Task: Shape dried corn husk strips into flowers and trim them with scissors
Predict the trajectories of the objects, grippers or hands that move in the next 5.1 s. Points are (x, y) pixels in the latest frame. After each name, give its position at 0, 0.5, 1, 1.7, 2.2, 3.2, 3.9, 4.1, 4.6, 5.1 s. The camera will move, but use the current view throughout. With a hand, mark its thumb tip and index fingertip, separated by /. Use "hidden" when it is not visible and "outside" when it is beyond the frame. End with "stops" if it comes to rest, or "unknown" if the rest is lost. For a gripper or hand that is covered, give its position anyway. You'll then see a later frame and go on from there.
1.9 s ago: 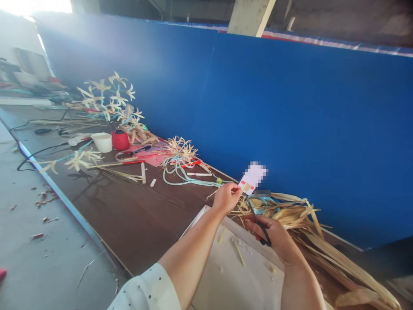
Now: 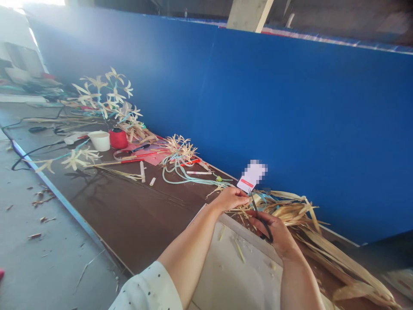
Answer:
black-handled scissors: (258, 216) (258, 216) (258, 216) (257, 215) (256, 209) (257, 210) (258, 221) (267, 222) (258, 219) (258, 218)
small corn husk strip: (248, 197) (249, 199) (249, 200) (248, 199) (249, 194) (250, 195) (246, 189) (248, 190) (246, 188) (249, 193)
left hand: (250, 200)/(248, 200) (251, 202)/(248, 201) (251, 202)/(248, 202) (249, 201)/(247, 200) (246, 195)/(246, 196) (248, 194)/(247, 196) (242, 189)/(242, 192) (243, 191)/(243, 195) (241, 190)/(242, 193) (245, 194)/(246, 197)
right hand: (249, 219)/(247, 213) (249, 219)/(246, 212) (250, 218)/(247, 211) (248, 217)/(246, 212) (249, 205)/(248, 204) (246, 205)/(250, 205) (249, 225)/(251, 223) (258, 217)/(260, 217) (248, 222)/(247, 219) (249, 223)/(248, 217)

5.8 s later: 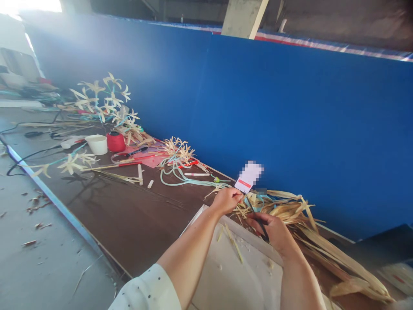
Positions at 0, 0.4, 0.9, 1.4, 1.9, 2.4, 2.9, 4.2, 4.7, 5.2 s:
black-handled scissors: (256, 218) (255, 217) (257, 218) (264, 211) (269, 213) (272, 215) (271, 215) (269, 210) (268, 208) (271, 211)
small corn husk strip: (245, 195) (242, 195) (241, 197) (255, 208) (256, 210) (256, 212) (256, 212) (256, 204) stops
left hand: (241, 195)/(242, 202) (240, 195)/(240, 202) (239, 196)/(240, 202) (250, 207)/(249, 208) (254, 210)/(253, 213) (251, 217)/(255, 218) (257, 213)/(253, 214) (255, 206)/(252, 207) (255, 200)/(250, 202) (254, 198)/(251, 201)
right hand: (247, 221)/(246, 218) (248, 222)/(247, 220) (249, 221)/(248, 221) (253, 206)/(257, 204) (258, 206)/(261, 207) (261, 207)/(264, 208) (262, 207)/(264, 208) (258, 206)/(261, 205) (256, 205)/(260, 203) (261, 205)/(264, 202)

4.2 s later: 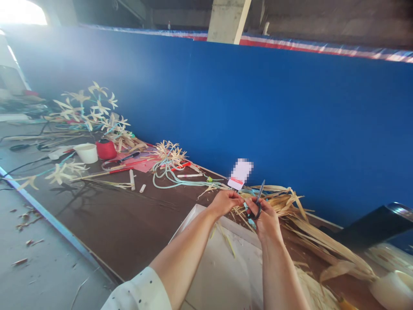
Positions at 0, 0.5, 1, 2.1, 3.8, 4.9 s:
black-handled scissors: (257, 203) (256, 202) (259, 204) (257, 202) (235, 204) (257, 203)
small corn husk strip: (245, 199) (245, 197) (246, 197) (245, 197) (233, 190) (243, 197)
left hand: (245, 201)/(242, 202) (244, 195)/(240, 197) (243, 193)/(240, 197) (243, 195)/(242, 197) (233, 187)/(233, 189) (243, 197)/(241, 198)
right hand: (247, 201)/(250, 199) (244, 200)/(249, 197) (249, 199)/(253, 196) (248, 199)/(251, 197) (228, 201)/(229, 198) (246, 198)/(251, 196)

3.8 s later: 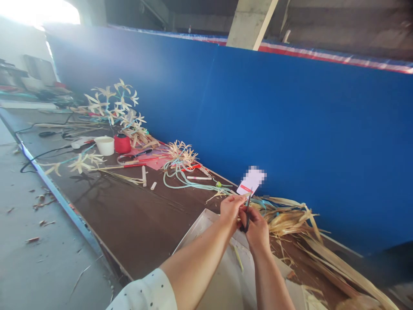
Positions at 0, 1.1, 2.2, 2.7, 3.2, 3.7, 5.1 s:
black-handled scissors: (247, 214) (270, 217) (248, 218) (243, 219) (242, 220) (244, 218) (247, 218)
small corn husk strip: (246, 199) (256, 208) (234, 189) (234, 188) (234, 189) (234, 189) (242, 192)
left hand: (247, 196)/(245, 198) (256, 208)/(253, 209) (236, 188)/(236, 192) (236, 187)/(236, 191) (235, 189)/(236, 193) (235, 189)/(236, 193) (240, 193)/(241, 195)
right hand: (240, 211)/(240, 207) (260, 209)/(264, 208) (241, 216)/(238, 213) (234, 218)/(234, 214) (233, 219)/(232, 212) (236, 218)/(234, 212) (238, 218)/(238, 208)

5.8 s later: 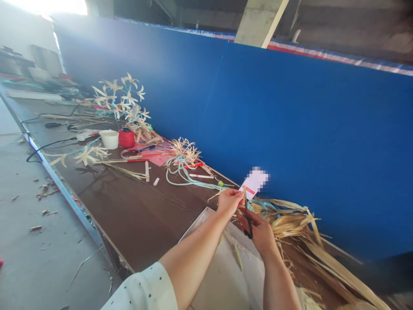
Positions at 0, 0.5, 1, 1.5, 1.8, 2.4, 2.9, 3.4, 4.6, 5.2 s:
black-handled scissors: (247, 217) (248, 217) (250, 218) (260, 205) (248, 190) (259, 194) (275, 200) (268, 225) (271, 227) (271, 226)
small corn husk strip: (245, 192) (245, 192) (247, 194) (240, 191) (239, 191) (241, 192) (242, 197) (252, 203) (260, 220) (258, 218)
left hand: (243, 193)/(244, 196) (243, 193)/(244, 197) (246, 197)/(247, 200) (239, 194)/(239, 197) (236, 195)/(237, 196) (237, 197)/(239, 197) (239, 197)/(240, 199) (250, 204)/(249, 206) (258, 225)/(256, 222) (259, 223)/(256, 222)
right hand: (240, 217)/(240, 207) (241, 216)/(240, 206) (244, 216)/(241, 206) (253, 203)/(254, 197) (249, 195)/(245, 190) (261, 196)/(256, 189) (270, 190)/(272, 189) (262, 217)/(264, 212) stops

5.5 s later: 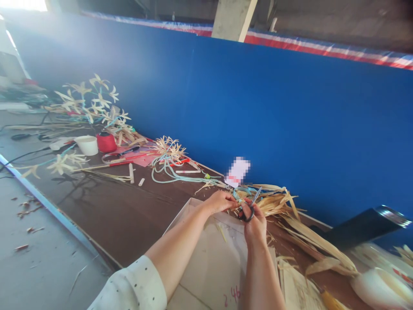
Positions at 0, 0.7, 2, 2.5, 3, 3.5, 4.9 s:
black-handled scissors: (250, 208) (253, 207) (235, 208) (235, 207) (248, 206) (251, 207) (232, 208)
small corn husk strip: (239, 201) (242, 200) (232, 188) (232, 189) (237, 191) (240, 199) (228, 184)
left hand: (242, 205)/(237, 207) (242, 204)/(239, 204) (233, 188)/(231, 191) (231, 189)/(230, 191) (235, 191)/(233, 194) (240, 202)/(237, 204) (227, 180)/(226, 185)
right hand: (243, 203)/(245, 198) (246, 202)/(247, 198) (227, 205)/(227, 197) (227, 207)/(227, 198) (240, 200)/(243, 194) (244, 201)/(247, 197) (226, 205)/(224, 200)

